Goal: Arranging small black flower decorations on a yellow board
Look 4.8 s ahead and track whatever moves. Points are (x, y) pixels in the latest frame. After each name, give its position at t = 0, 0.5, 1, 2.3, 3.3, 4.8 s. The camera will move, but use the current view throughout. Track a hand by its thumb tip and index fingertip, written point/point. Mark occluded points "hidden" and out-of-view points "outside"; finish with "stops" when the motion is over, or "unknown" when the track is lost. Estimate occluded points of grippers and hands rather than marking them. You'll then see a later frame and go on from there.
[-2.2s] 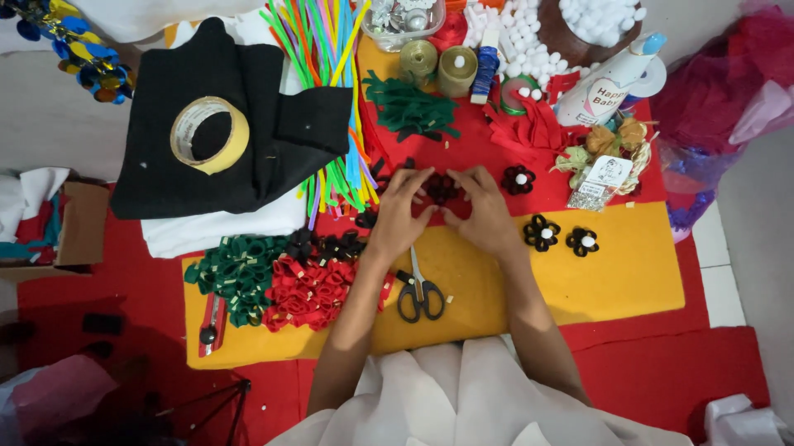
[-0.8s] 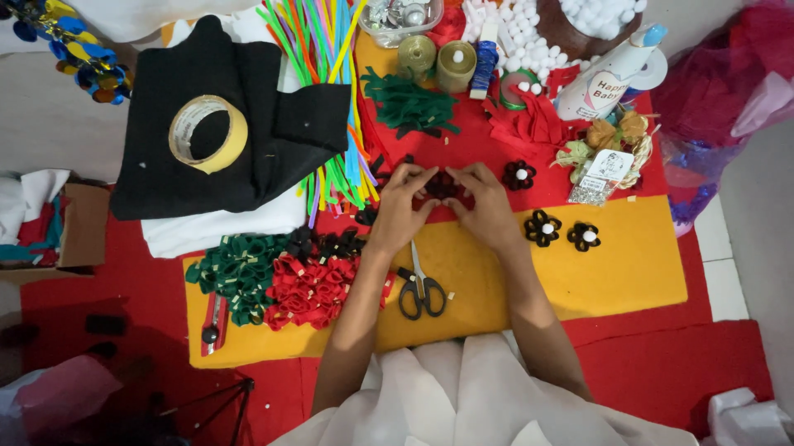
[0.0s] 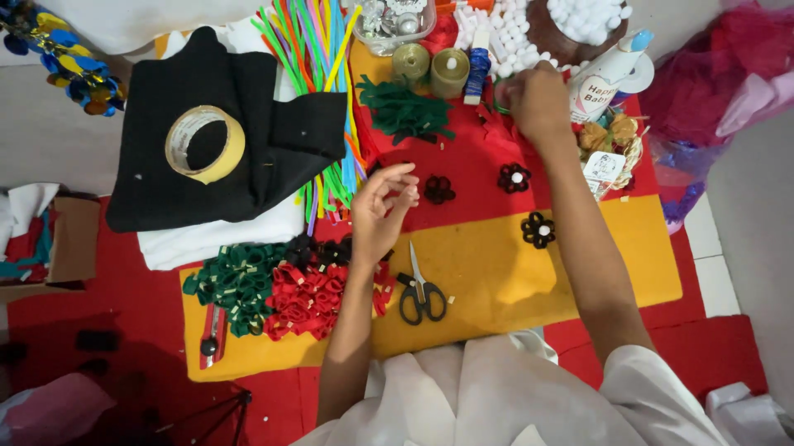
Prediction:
left hand: (413, 188)/(412, 168) (410, 189)/(412, 172) (415, 189)/(416, 174) (417, 193)/(412, 170) (421, 196)/(414, 171) (386, 192)/(389, 162)
right hand: (518, 90)/(504, 97) (519, 92)/(528, 89) (532, 83)/(528, 82) (440, 197)/(438, 186) (443, 186)/(441, 182) (454, 209)/(445, 171)

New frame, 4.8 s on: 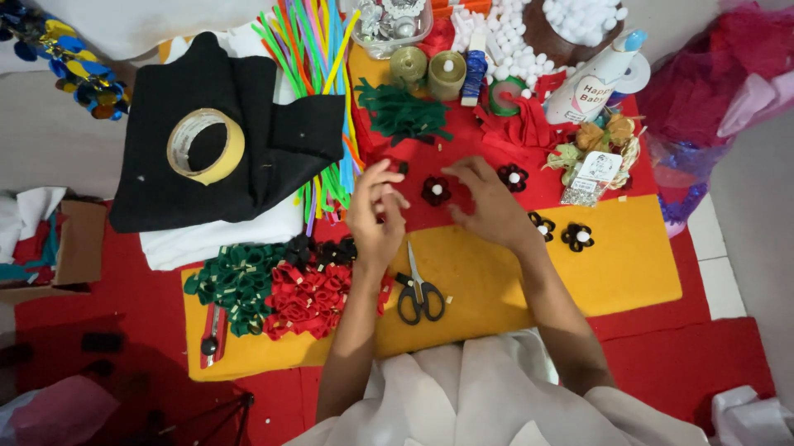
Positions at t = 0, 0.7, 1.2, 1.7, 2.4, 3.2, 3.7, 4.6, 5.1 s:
black felt flower: (435, 191) (444, 180) (462, 154) stops
small white pom-pom: (437, 190) (448, 177) (466, 152) stops
black felt petal loop: (403, 279) (403, 279) (403, 279) (403, 279) (403, 279) (403, 279) (404, 278) (426, 239) (446, 214)
left hand: (384, 192)/(386, 161) (377, 189)/(368, 167) (384, 191)/(378, 168) (347, 226)/(350, 213) (353, 248)/(345, 235) (391, 239)/(395, 235) (404, 288)/(406, 272) (425, 245)/(423, 235) (433, 265)/(422, 202)
right hand: (453, 209)/(443, 171) (438, 193)/(432, 171) (455, 170)/(449, 137) (485, 177)/(482, 165) (467, 228)/(459, 224) (467, 228)/(461, 222) (465, 228)/(460, 222) (435, 239)/(432, 231) (456, 214)/(457, 208)

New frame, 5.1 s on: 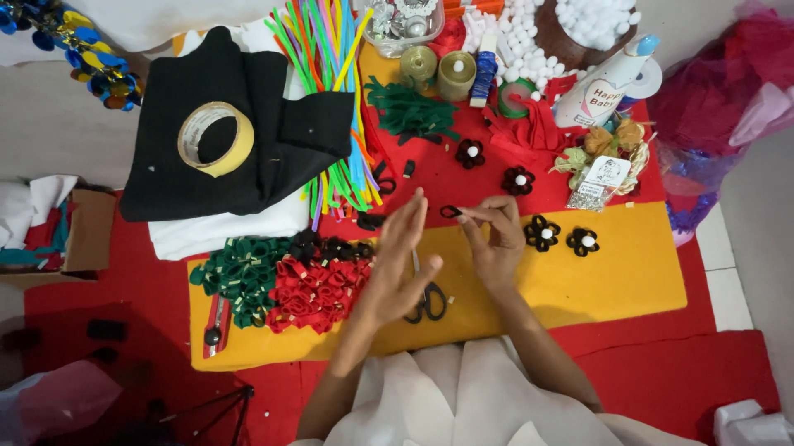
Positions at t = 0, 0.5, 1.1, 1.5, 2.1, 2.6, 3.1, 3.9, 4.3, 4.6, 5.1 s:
black felt petal loop: (450, 212) (442, 186) stops
black felt petal loop: hidden hidden hidden hidden hidden hidden (381, 225) (420, 212) (453, 179) stops
left hand: (436, 261)/(427, 199) (407, 249)/(386, 201) (306, 246)/(315, 237) (336, 257)/(333, 249) (349, 246)/(348, 242) (351, 239)/(347, 230) (384, 226)/(385, 215) (389, 218)/(398, 191) (415, 229)/(413, 204) (438, 211)/(427, 179) (440, 197)/(434, 183)
right hand: (461, 212)/(462, 207) (452, 191)/(454, 185) (452, 200)/(460, 203) (458, 199)/(476, 175) (458, 199)/(468, 180) (459, 200)/(464, 187) (430, 219)/(432, 203) (429, 209)/(428, 205) (462, 181)/(464, 176) (460, 181)/(463, 179) (452, 189)/(457, 189)

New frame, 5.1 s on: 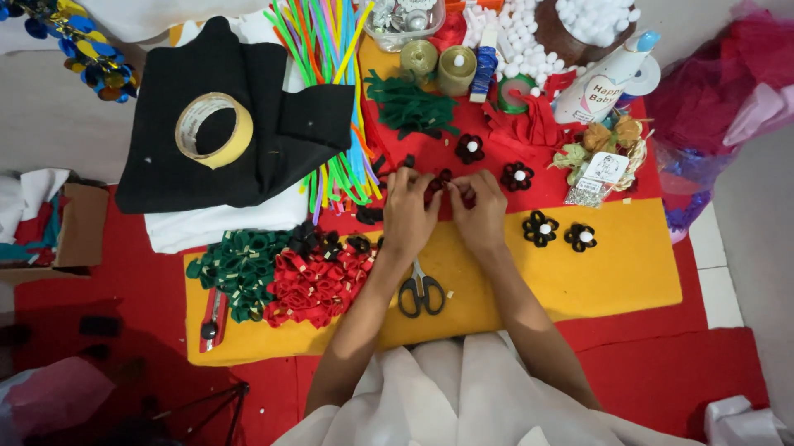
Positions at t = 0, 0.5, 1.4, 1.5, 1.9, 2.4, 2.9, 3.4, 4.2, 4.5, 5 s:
black felt petal loop: (419, 207) (419, 207) (419, 207) (419, 207) (419, 207) (419, 207) (419, 207) (419, 207) (419, 207) (420, 209) (439, 198)
left hand: (439, 193)/(432, 179) (439, 190)/(432, 179) (430, 194)/(433, 174) (431, 194)/(434, 172) (434, 196)/(431, 170) (439, 189)/(434, 175) (438, 192)/(433, 171) (437, 191)/(434, 174) (378, 239)/(380, 231) (416, 242)/(407, 214) (423, 219)/(414, 186)
right hand: (451, 185)/(455, 185) (451, 192)/(454, 185) (446, 190)/(450, 186) (445, 191)/(450, 187) (451, 191)/(448, 177) (457, 180)/(448, 180) (454, 189)/(456, 171) (454, 191)/(448, 170) (446, 194)/(442, 187) (429, 208)/(431, 201) (449, 199)/(447, 195)

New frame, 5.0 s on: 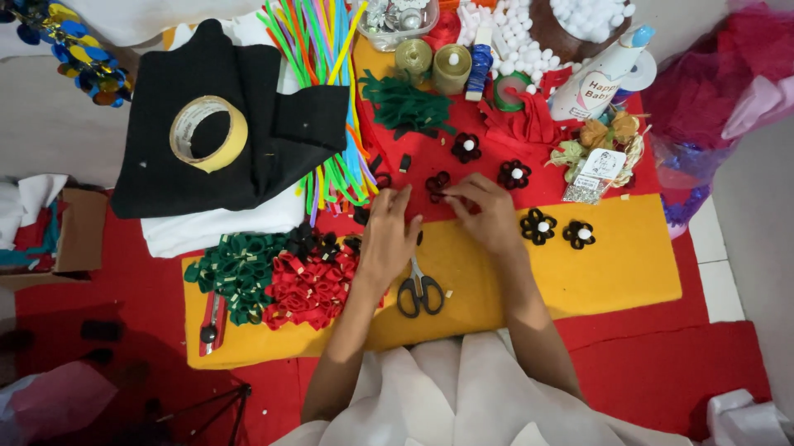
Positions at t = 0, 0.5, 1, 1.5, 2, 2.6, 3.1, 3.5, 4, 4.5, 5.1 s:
black felt petal loop: hidden hidden hidden hidden hidden hidden hidden (360, 226) (410, 212) (438, 188) (436, 190)
left hand: (420, 218)/(411, 185) (435, 208)/(425, 171) (436, 195)/(431, 171) (438, 195)/(431, 173) (439, 199)/(430, 171) (342, 240)/(343, 233) (327, 252)/(330, 236) (358, 231)/(362, 215) (406, 217)/(404, 205) (317, 227)/(330, 216) (335, 221)/(329, 208)
right hand: (446, 198)/(444, 194) (446, 194)/(445, 191) (448, 193)/(451, 172) (453, 194)/(446, 170) (457, 194)/(447, 164) (463, 192)/(452, 177) (461, 192)/(449, 185) (455, 195)/(444, 187) (420, 219)/(420, 204) (443, 196)/(440, 185) (441, 195)/(439, 186)

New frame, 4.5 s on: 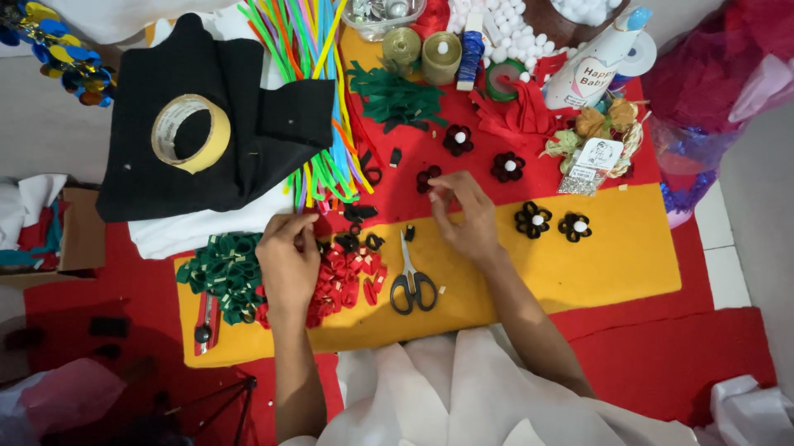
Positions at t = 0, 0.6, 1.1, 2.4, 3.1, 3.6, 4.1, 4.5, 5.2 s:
black felt petal loop: (426, 186) (424, 187) (424, 188) (396, 227) (380, 214) (384, 223) (429, 185) (444, 183) (446, 179)
left hand: (304, 227)/(317, 216) (324, 220)/(317, 207) (333, 233)/(316, 229) (323, 211)/(325, 208) (325, 220)/(323, 220) (378, 233)/(378, 231) (403, 210)/(400, 191) (426, 207)/(421, 169) (435, 193)/(426, 163)
right hand: (431, 193)/(427, 182) (429, 193)/(426, 183) (430, 194)/(427, 186) (399, 220)/(392, 217) (424, 196)/(417, 194) (404, 223)/(397, 201) (438, 193)/(435, 181) (457, 183)/(449, 172) (457, 181)/(450, 163)

